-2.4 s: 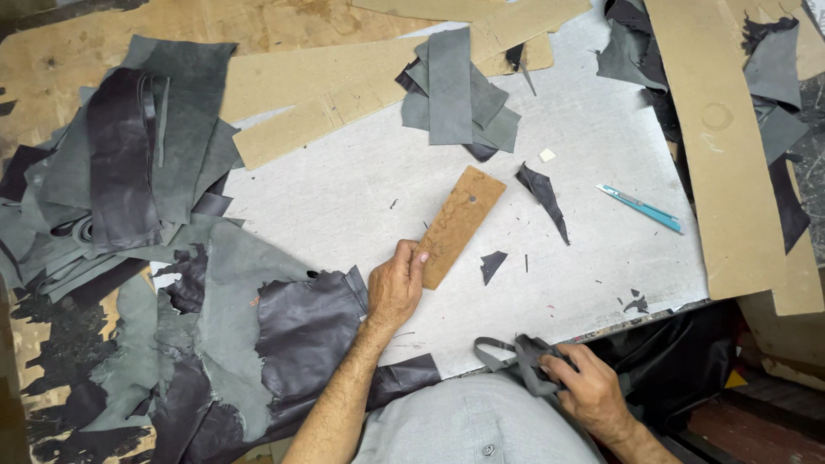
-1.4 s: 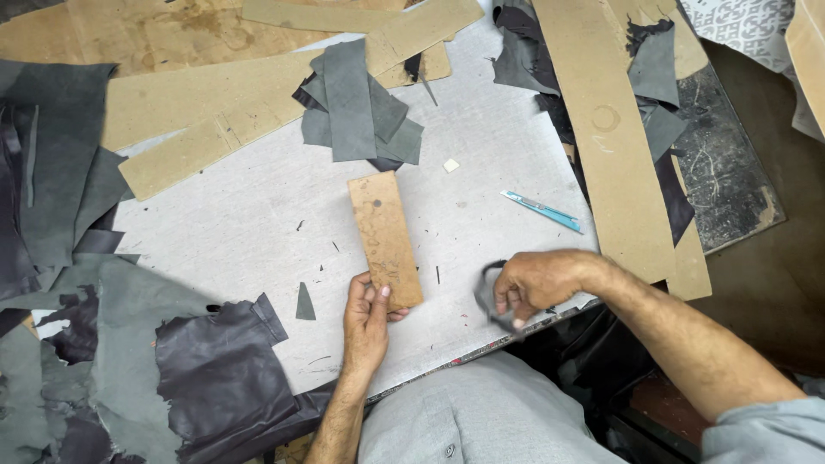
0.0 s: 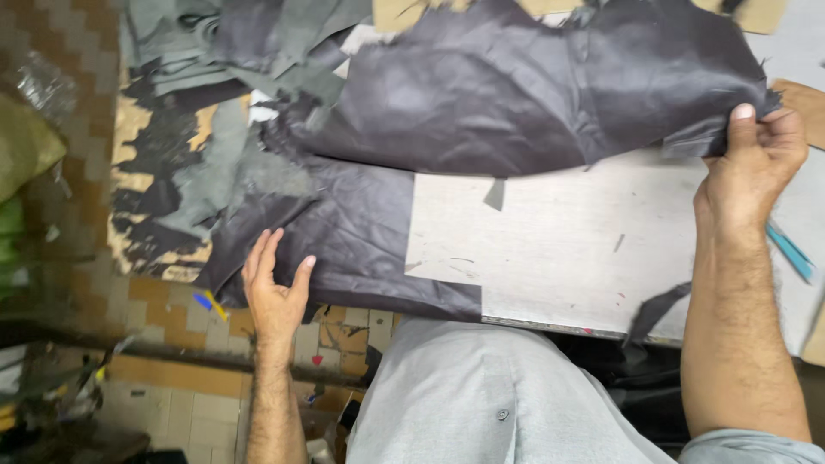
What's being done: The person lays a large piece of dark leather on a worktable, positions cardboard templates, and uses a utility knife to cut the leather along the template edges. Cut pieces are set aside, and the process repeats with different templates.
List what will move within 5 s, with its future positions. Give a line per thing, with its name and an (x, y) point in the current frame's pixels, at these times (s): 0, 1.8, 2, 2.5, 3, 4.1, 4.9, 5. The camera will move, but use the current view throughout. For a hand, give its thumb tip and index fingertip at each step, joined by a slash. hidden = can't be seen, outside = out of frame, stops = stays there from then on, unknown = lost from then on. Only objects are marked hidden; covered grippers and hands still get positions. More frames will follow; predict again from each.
large dark leather hide: (387, 174) (446, 153) (439, 148) (473, 193) (478, 207) (453, 220) (528, 255) (552, 246)
left hand: (310, 262)/(281, 233) (342, 52)/(310, 20) (296, 150)/(249, 137) (358, 246)/(337, 212) (286, 193)/(241, 165) (297, 206)/(287, 208) (338, 181)/(345, 177) (367, 152)/(363, 149)
right hand: (731, 111)/(740, 118) (702, 283)/(719, 272) (695, 297)/(713, 286) (693, 333)/(712, 320) (683, 344)/(704, 330) (578, 163)/(595, 164) (709, 312)/(722, 281) (704, 279)/(734, 242)

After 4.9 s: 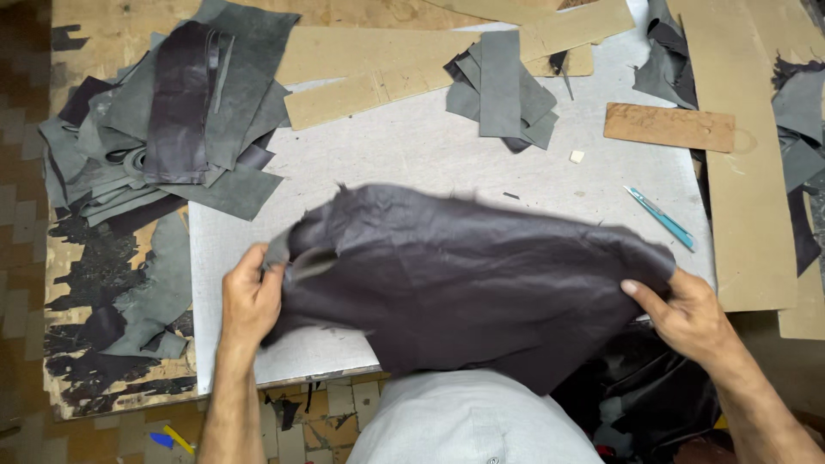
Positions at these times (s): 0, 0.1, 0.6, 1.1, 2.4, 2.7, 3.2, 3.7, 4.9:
large dark leather hide: (470, 284) (491, 270) (480, 262) (471, 251) (469, 247) (467, 251) (455, 247) (450, 246) (477, 233)
left hand: (279, 260)/(286, 255) (302, 228)/(297, 226) (333, 206)/(319, 213) (320, 204)/(309, 204) (325, 211)/(309, 186) (313, 279)/(267, 254) (294, 280)/(272, 270) (279, 289)/(264, 283) (439, 275)/(403, 218)
right hand: (628, 288)/(627, 260) (616, 263)/(625, 226) (556, 176)/(578, 173) (565, 163)/(579, 166) (331, 324)/(355, 244) (529, 256)/(578, 202) (436, 296)/(470, 221) (304, 368)/(311, 265) (524, 258)/(571, 199)

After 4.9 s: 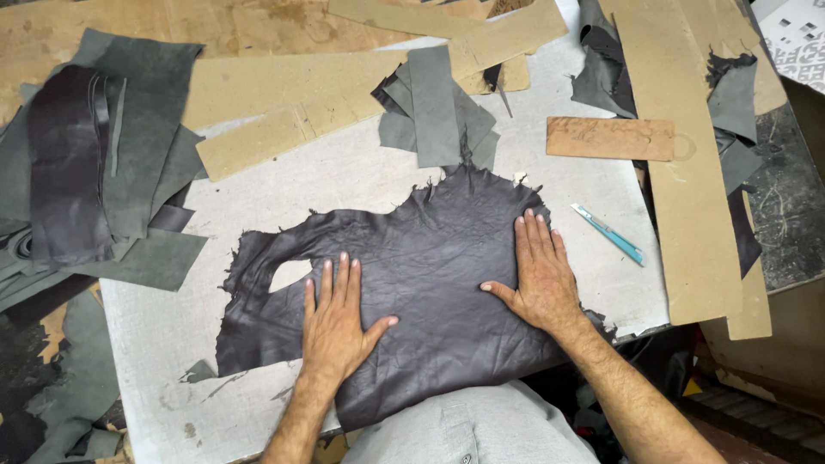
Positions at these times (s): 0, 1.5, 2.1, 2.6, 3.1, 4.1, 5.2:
large dark leather hide: (425, 290) (425, 290) (425, 290) (427, 280) (478, 298) (464, 398) (332, 245)
narrow curved cardboard template: (400, 18) hidden (379, 10) (410, 22) stops
left hand: (396, 317)/(351, 261) (338, 353)/(248, 315) (338, 351)/(250, 311) (249, 314)/(238, 304) (421, 264)/(401, 232) (285, 396)/(302, 380) (199, 424)/(144, 427)
right hand: (482, 288)/(524, 221) (406, 75)/(398, 28) (417, 89)/(397, 33) (588, 394)/(571, 381) (564, 364)/(576, 343) (631, 365)/(631, 359) (508, 132)/(537, 100)

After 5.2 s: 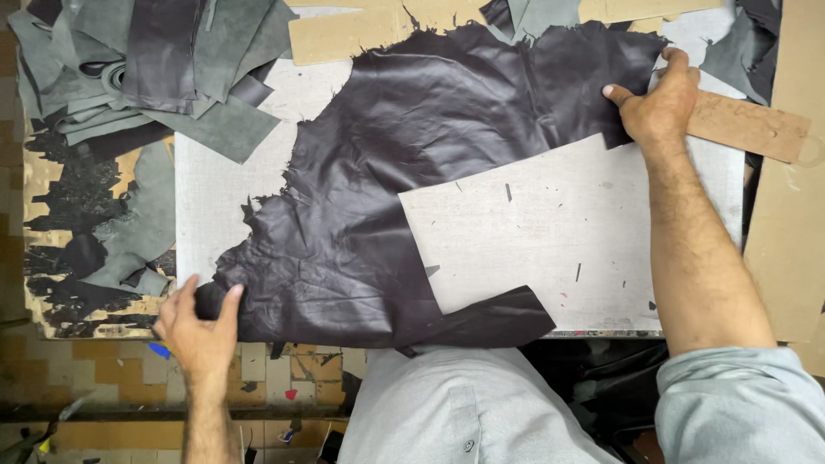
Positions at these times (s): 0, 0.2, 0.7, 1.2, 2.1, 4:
large dark leather hide: (400, 161) (402, 156) (404, 186) (400, 208) (420, 162) (420, 162)
long curved cardboard template with black tape: outside outside outside outside outside (331, 137)
small stack of grey cut leather pieces: (535, 15) (535, 15) (535, 15) (535, 15) (542, 60) (544, 93)
left hand: (236, 299)/(188, 286) (247, 275)/(226, 274) (202, 262)/(176, 251) (188, 277)/(167, 265) (393, 251)/(375, 203) (373, 250)/(307, 177)
right hand: (614, 90)/(661, 60) (619, 87)/(646, 76) (677, 145)/(664, 145) (515, 229)/(585, 181) (545, 149)/(580, 105) outside/(257, 0)

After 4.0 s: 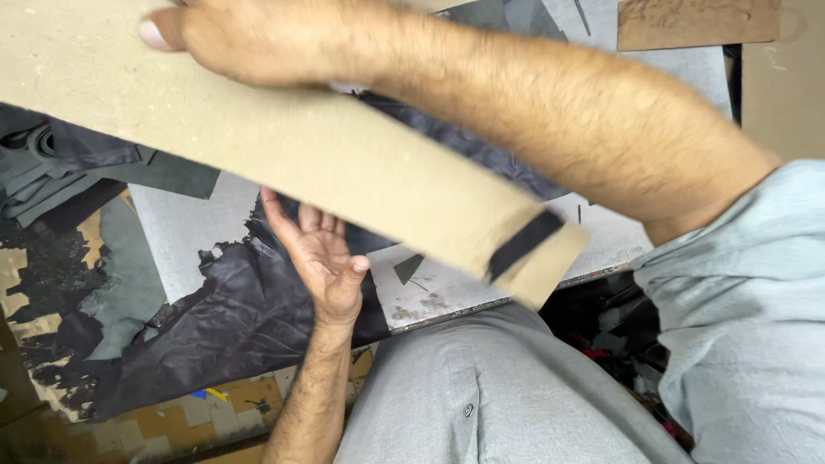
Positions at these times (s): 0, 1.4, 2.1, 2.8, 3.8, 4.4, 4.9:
long curved cardboard template with black tape: (290, 142) (390, 206) (381, 211) stops
turquoise utility knife: (684, 137) (684, 137) (684, 137) (684, 137) (684, 137) (674, 133) (514, 163)
small stack of grey cut leather pieces: (503, 19) (503, 19) (503, 19) (503, 19) outside (519, 13) (519, 13)
left hand: (367, 248)/(277, 191) (348, 271)/(330, 232) (389, 254)/(371, 224) (388, 255)/(369, 226) (384, 257)/(365, 226) (391, 251)/(371, 221) (394, 246)/(376, 223)
right hand: (151, 10)/(161, 14) (560, 199)/(566, 175) (559, 203)/(573, 168) (579, 93)/(597, 66) outside (676, 144)/(683, 123) unknown

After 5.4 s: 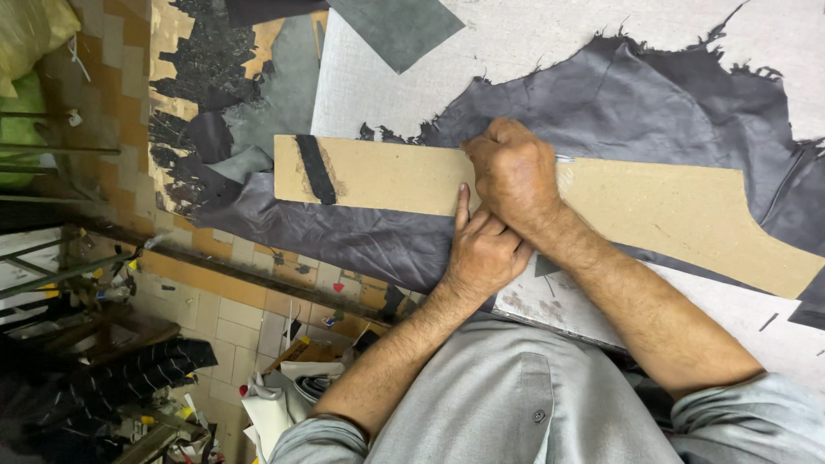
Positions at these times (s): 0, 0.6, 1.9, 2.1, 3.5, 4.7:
long curved cardboard template with black tape: (570, 197) (570, 197) (570, 197) (570, 197) (570, 197) (563, 213)
turquoise utility knife: (548, 159) outside (786, 292) outside (517, 233) hidden
left hand: (535, 235)/(519, 225) (535, 239)/(524, 216) (676, 273)/(677, 218) (676, 274)/(674, 220) (407, 193)/(464, 171) (410, 197)/(427, 171)
right hand: (476, 152)/(468, 143) (747, 182)/(733, 167) (745, 246)/(743, 221) outside/(816, 250) (475, 236)/(457, 220) (800, 315)/(807, 311)

